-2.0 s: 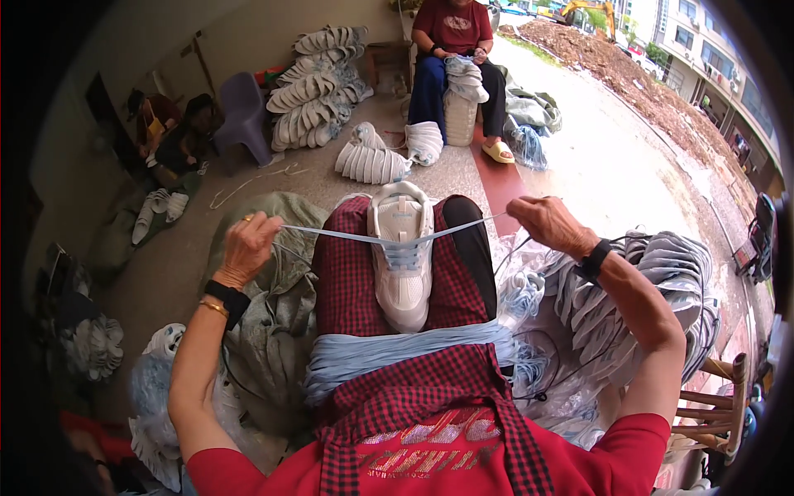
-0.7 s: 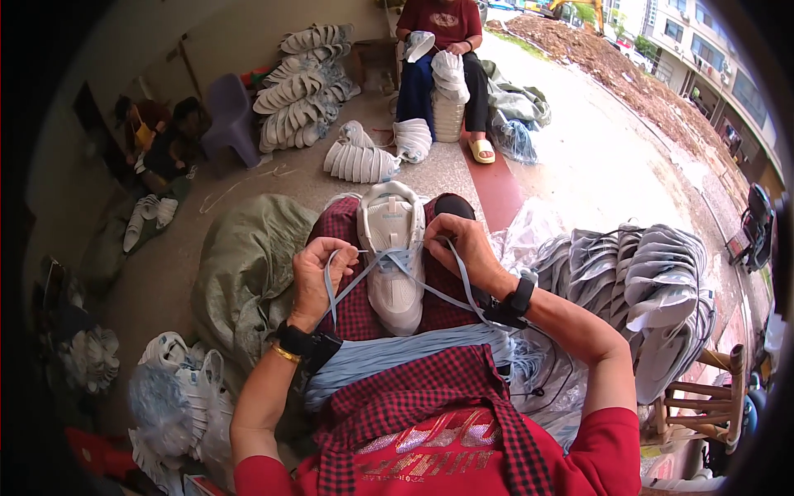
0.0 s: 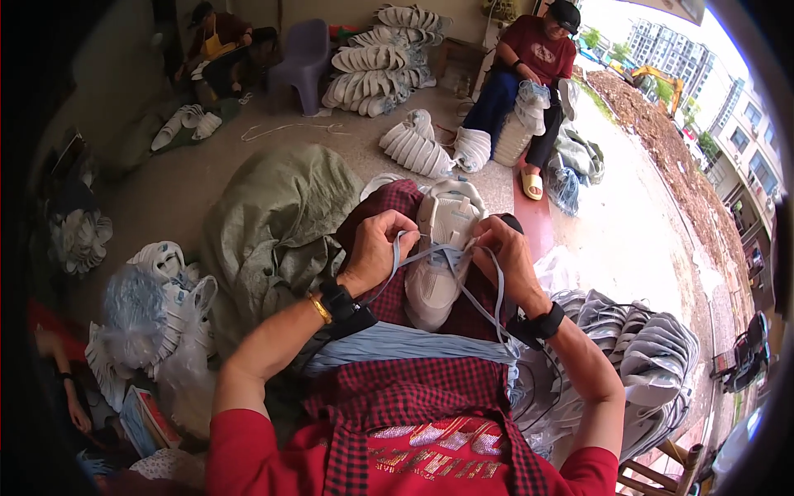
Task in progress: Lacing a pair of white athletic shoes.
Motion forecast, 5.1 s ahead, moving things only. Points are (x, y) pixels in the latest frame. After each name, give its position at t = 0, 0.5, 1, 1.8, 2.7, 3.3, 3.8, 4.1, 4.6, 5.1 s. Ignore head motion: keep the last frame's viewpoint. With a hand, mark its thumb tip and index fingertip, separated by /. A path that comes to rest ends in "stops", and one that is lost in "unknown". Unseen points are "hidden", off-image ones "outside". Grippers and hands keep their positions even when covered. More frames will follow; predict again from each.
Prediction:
white athletic shoe: (440, 255) (444, 256) (437, 257) (461, 260) (441, 255) (442, 254) (441, 255) (440, 265) (457, 265) (444, 259)
light blue shoelace: (443, 254) (446, 257) (437, 256) (455, 258) (439, 253) (439, 252) (443, 254) (440, 257) (465, 258) (447, 258)
left hand: (414, 234)/(410, 233) (422, 238)/(435, 227) (405, 230)/(413, 231) (486, 193)/(484, 200) (369, 206)/(385, 207) (372, 231)/(382, 234) (371, 245)/(380, 245) (372, 239)/(381, 238) (448, 248)/(454, 242) (430, 233)/(434, 229)
right hand: (479, 252)/(478, 237) (482, 256)/(476, 236) (480, 245)/(473, 247) (490, 190)/(481, 203) (476, 238)/(478, 236) (462, 238)/(466, 231) (442, 201)/(451, 199) (331, 142)/(347, 148) (318, 91)/(333, 105) (474, 205)/(467, 200)

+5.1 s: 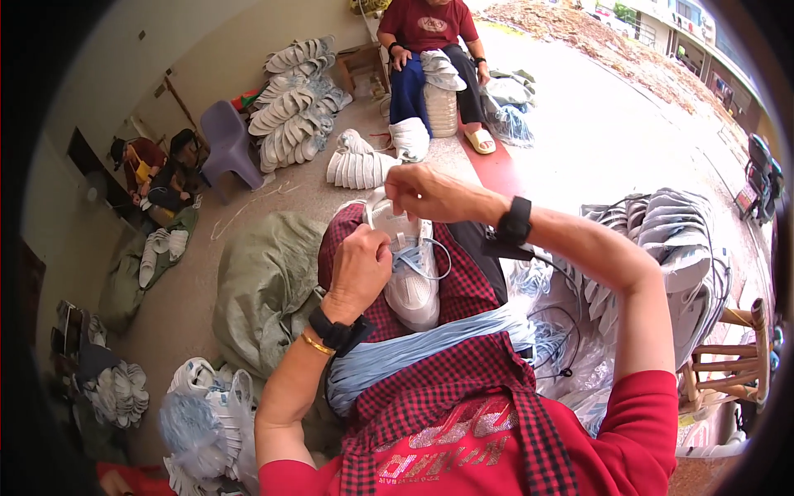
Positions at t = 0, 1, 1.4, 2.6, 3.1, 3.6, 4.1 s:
left hand: (383, 244)/(385, 238) (379, 232)/(373, 223) (335, 241)/(332, 237) (380, 262)/(378, 257) (369, 263)/(374, 256) (367, 252)/(365, 252) (370, 247)/(367, 239)
right hand: (403, 200)/(396, 199) (440, 201)/(436, 195) (629, 152)/(627, 148) (420, 225)/(448, 237) (418, 229)/(443, 237) (420, 234)/(435, 237) (462, 190)/(475, 199)

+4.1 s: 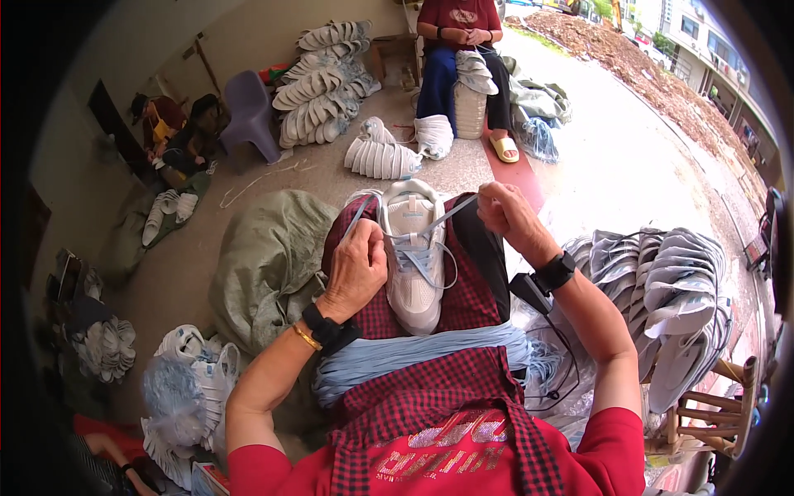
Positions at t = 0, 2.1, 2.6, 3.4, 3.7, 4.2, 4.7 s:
light blue shoelace: (412, 248) (412, 251) (414, 248) (413, 243) (406, 247) (418, 244) (427, 259)
left hand: (378, 242)/(376, 233) (383, 238)/(375, 227) (385, 241)/(377, 243) (346, 239)/(345, 224) (357, 241)/(358, 234) (197, 259)/(199, 248) (115, 287)/(108, 270)
right hand: (481, 199)/(492, 210) (457, 252)/(447, 238) (467, 253)/(474, 249) (453, 234)/(444, 220) (455, 240)/(455, 233) (625, 168)/(628, 168) (692, 181)/(691, 170)

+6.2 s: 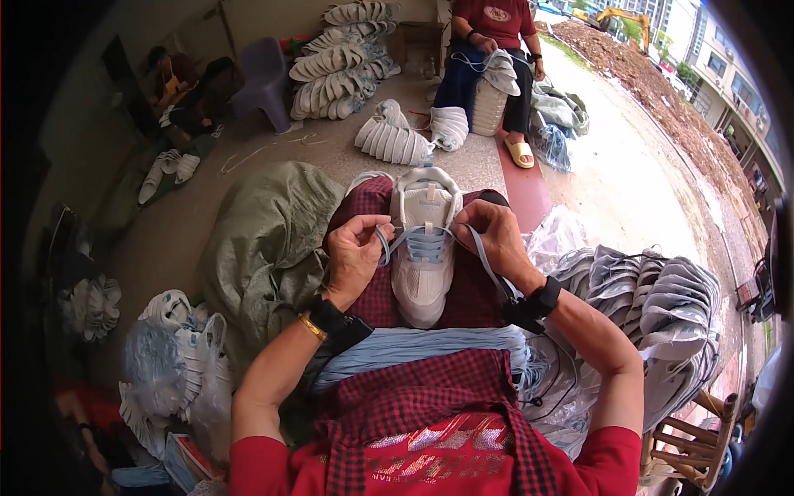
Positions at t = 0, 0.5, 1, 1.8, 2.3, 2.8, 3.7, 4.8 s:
left hand: (389, 227)/(389, 222) (393, 228)/(391, 225) (392, 225)/(393, 220) (392, 225)/(406, 211) (389, 222)/(394, 221) (394, 222)/(394, 219) (426, 130)/(435, 146) (417, 204)/(418, 197)
right hand: (458, 230)/(460, 231) (459, 229)/(462, 231) (457, 228)/(461, 229) (460, 232)/(454, 215) (454, 229)/(447, 226) (441, 224)/(449, 216) (457, 146)/(449, 165) (485, 192)/(470, 207)

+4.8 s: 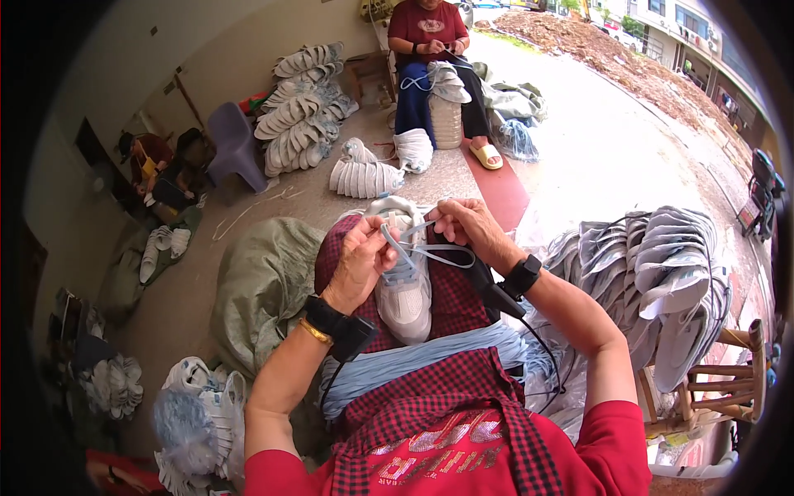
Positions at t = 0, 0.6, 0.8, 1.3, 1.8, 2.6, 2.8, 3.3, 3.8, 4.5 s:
left hand: (384, 231)/(384, 225) (266, 237)/(269, 226) (241, 244)/(242, 232) (306, 255)/(303, 233) (338, 246)/(345, 236) (186, 250)/(188, 239) (190, 249)/(192, 240) (190, 254)/(192, 245) (170, 262)/(171, 251) (355, 242)/(356, 234)
right hand: (445, 204)/(436, 222) (532, 174)/(522, 181) (574, 158)/(565, 161) (478, 229)/(468, 207) (438, 229)/(438, 224) (577, 177)/(580, 179) (523, 198)/(508, 184) (464, 230)/(458, 224) (618, 148)/(618, 146) (432, 238)/(430, 234)

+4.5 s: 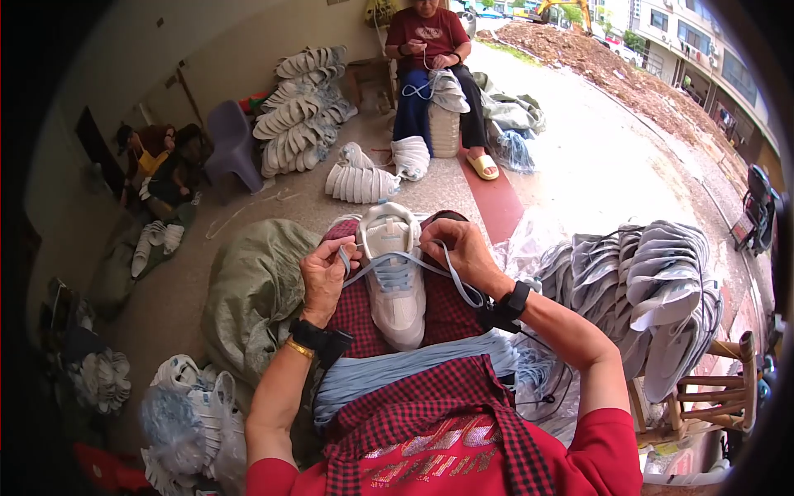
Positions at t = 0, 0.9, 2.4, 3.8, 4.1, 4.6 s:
left hand: (351, 246)/(352, 238) (365, 255)/(362, 245) (364, 256)/(361, 252) (268, 193)/(283, 195) (306, 248)/(304, 244) (353, 247)/(352, 232)
right hand: (428, 245)/(426, 241) (433, 244)/(418, 231) (388, 249)/(395, 237) (479, 180)/(475, 188) (431, 251)/(429, 242) (438, 239)/(433, 230)

